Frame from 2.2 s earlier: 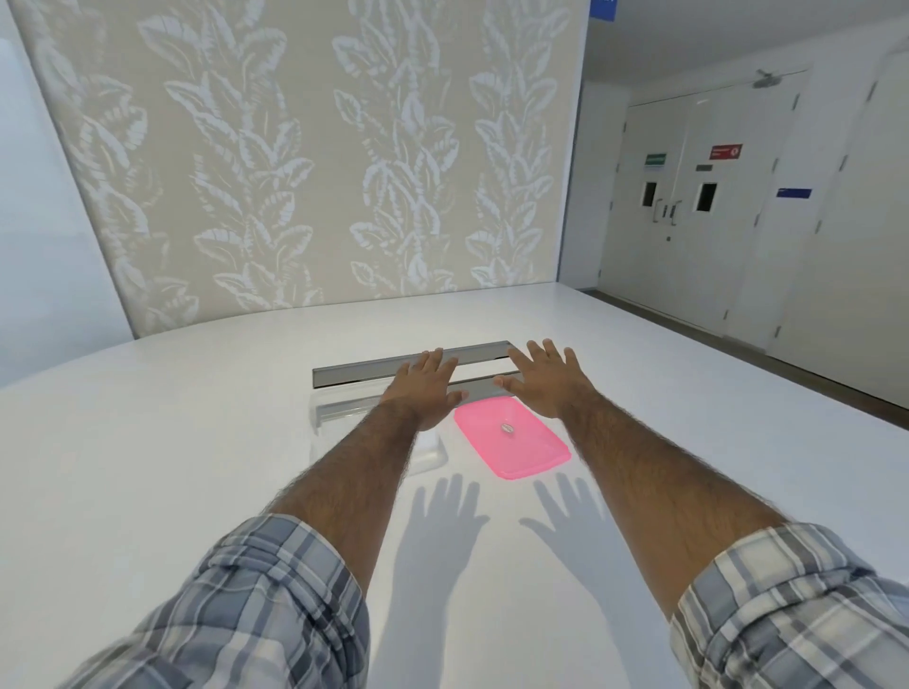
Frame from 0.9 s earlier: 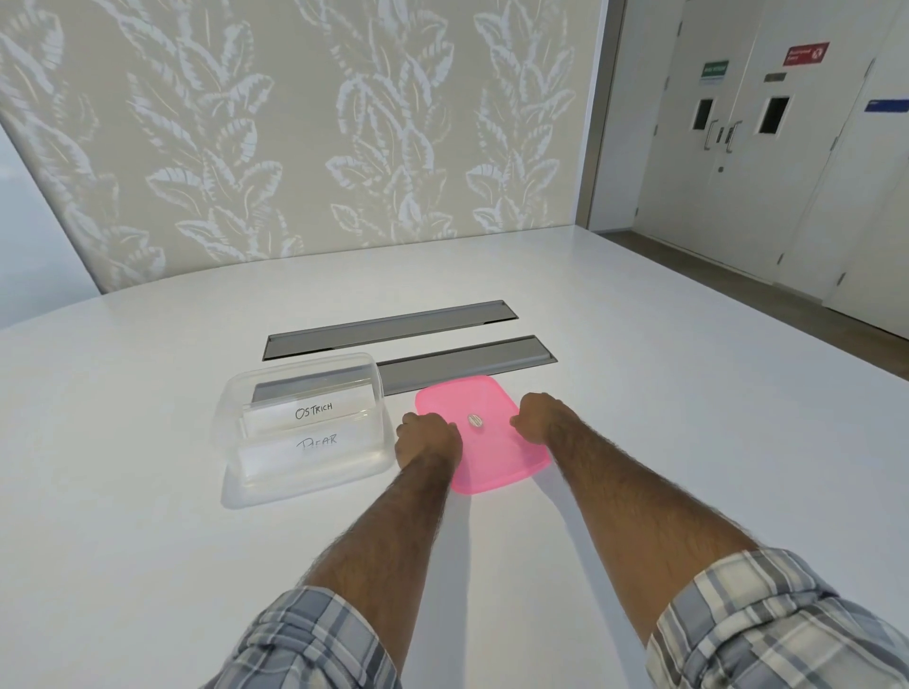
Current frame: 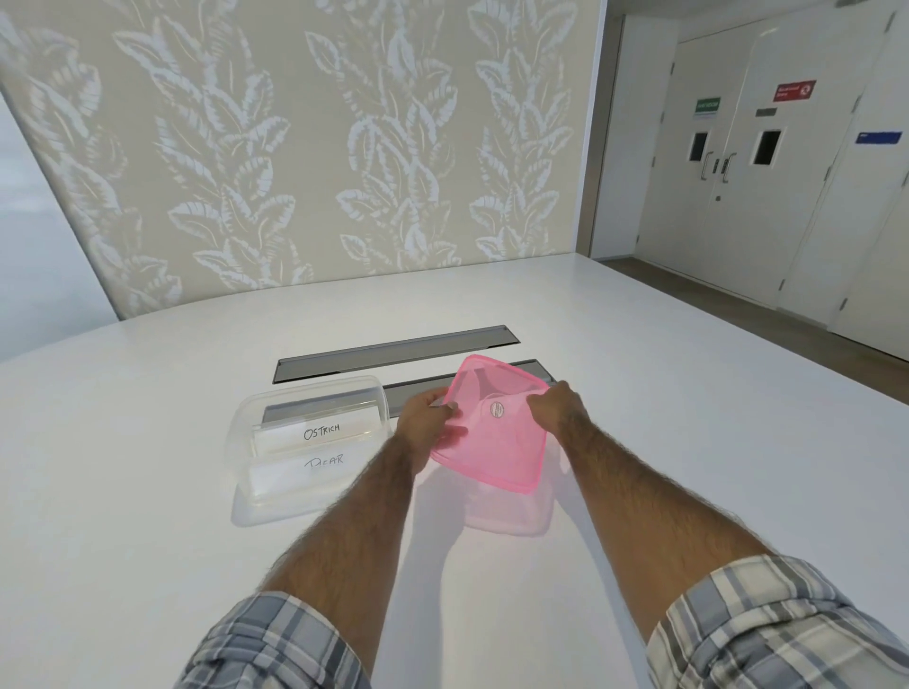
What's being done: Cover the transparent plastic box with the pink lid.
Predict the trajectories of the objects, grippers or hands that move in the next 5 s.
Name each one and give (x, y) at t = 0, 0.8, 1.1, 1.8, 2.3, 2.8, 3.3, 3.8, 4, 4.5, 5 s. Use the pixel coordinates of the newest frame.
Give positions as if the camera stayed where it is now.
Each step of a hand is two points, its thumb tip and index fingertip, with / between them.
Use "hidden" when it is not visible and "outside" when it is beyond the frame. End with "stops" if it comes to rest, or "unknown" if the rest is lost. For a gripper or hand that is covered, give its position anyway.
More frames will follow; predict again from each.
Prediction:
pink plastic lid: (494, 422) (386, 413) (303, 400) (303, 396) (316, 416) stops
left hand: (453, 410)/(452, 395) (286, 393)/(288, 406) (194, 389)/(207, 396) (206, 397)/(215, 387) (226, 416)/(229, 410) (230, 408)/(229, 409) (223, 412)/(228, 417) (222, 413)/(228, 429) (221, 411)/(228, 428) (231, 410)/(240, 407) (252, 384)/(246, 399)
right hand: (536, 398)/(552, 396) (421, 352)/(432, 361) (363, 356)/(370, 362) (368, 364)/(368, 352) (377, 385)/(378, 376) (377, 386)/(376, 385) (375, 380)/(383, 377) (373, 375)/(385, 380) (373, 373)/(384, 382) (373, 374)/(384, 381) (369, 368)/(379, 372)

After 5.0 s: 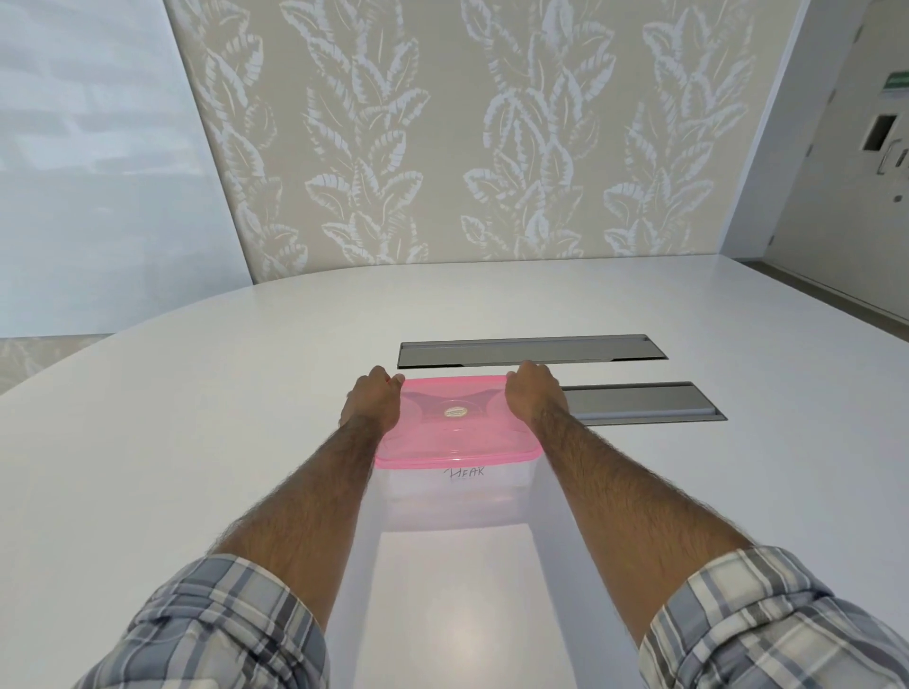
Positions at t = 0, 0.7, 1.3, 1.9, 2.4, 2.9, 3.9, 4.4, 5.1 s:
left hand: (395, 374)/(385, 388) (394, 369)/(384, 384) (391, 373)/(385, 377) (442, 399)/(413, 373) (460, 404)/(428, 373) stops
right hand: (516, 373)/(523, 378) (514, 364)/(521, 373) (514, 366)/(518, 375) (514, 367)/(517, 375) (505, 367)/(509, 375) (493, 361)/(502, 372) (489, 366)/(503, 378) (498, 353)/(514, 370) (507, 364)/(507, 367)

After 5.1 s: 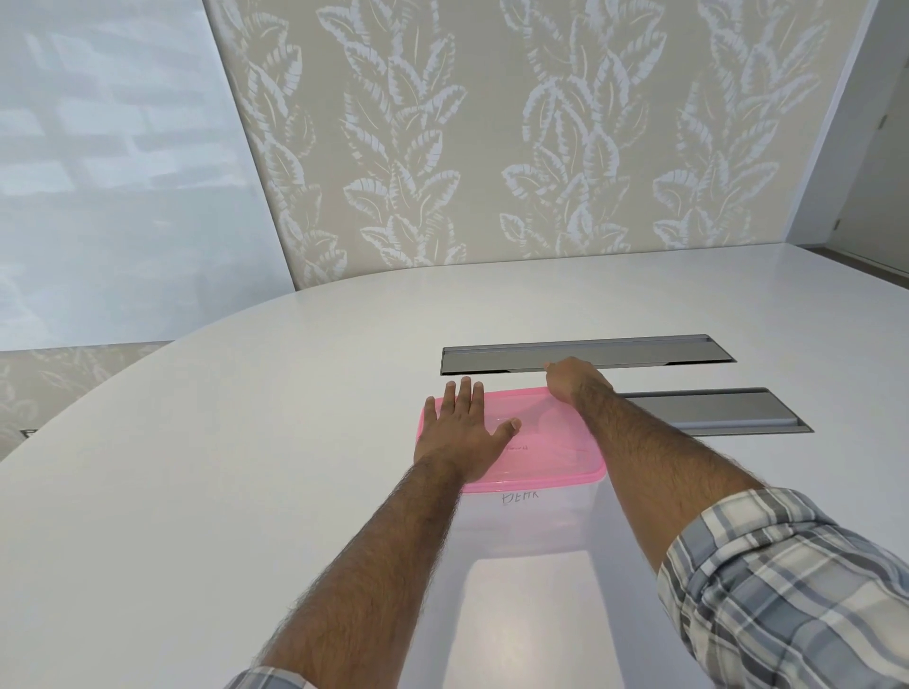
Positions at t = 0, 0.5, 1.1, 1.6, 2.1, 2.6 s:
left hand: (511, 419)/(474, 382) (512, 418)/(475, 382) (514, 420)/(476, 383) (503, 423)/(467, 391) (496, 431)/(467, 396) (491, 432)/(466, 394)
right hand: (559, 372)/(558, 374) (563, 379)/(563, 386) (559, 364)/(567, 384) (574, 397)/(595, 418) (556, 422)/(556, 400) (527, 418)/(548, 387)

